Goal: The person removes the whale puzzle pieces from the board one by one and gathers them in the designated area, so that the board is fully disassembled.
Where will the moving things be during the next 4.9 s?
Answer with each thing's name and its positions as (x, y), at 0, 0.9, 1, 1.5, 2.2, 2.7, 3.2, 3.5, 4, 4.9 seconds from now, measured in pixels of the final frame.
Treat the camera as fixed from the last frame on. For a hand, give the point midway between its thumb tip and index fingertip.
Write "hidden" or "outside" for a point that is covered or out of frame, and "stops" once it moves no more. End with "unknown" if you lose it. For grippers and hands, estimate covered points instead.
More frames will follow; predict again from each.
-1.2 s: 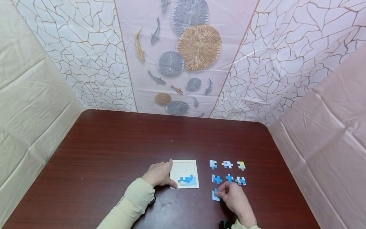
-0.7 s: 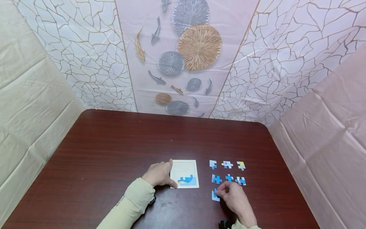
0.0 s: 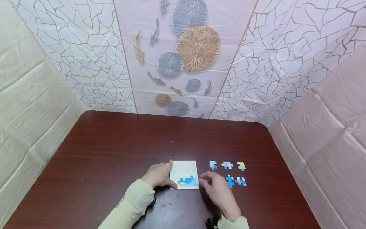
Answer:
right hand: (203, 178) (184, 179) stops

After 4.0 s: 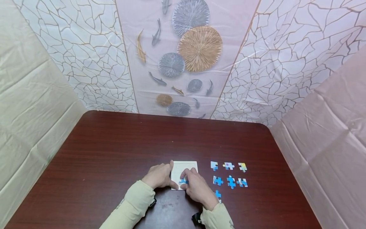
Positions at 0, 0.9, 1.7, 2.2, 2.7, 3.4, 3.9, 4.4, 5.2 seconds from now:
blue and white edge puzzle piece: (184, 182) (184, 181) (185, 182) (185, 182) (187, 177) (193, 171) (212, 173) (233, 188) (234, 198)
right hand: (184, 181) (184, 180) (184, 181) (185, 183) (186, 177) (191, 170) (212, 172) (232, 186) (233, 198)

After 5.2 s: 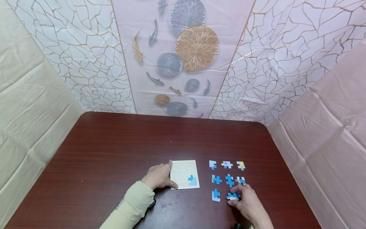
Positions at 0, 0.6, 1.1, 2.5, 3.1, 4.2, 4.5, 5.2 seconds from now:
right hand: (232, 196) (234, 198) (234, 198) (208, 177) (191, 174) (191, 179) stops

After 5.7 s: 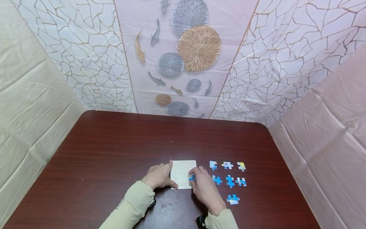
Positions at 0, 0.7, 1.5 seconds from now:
blue whale-tail corner puzzle piece: (192, 178) (226, 173) (251, 195)
right hand: (194, 178) (227, 171) (255, 189)

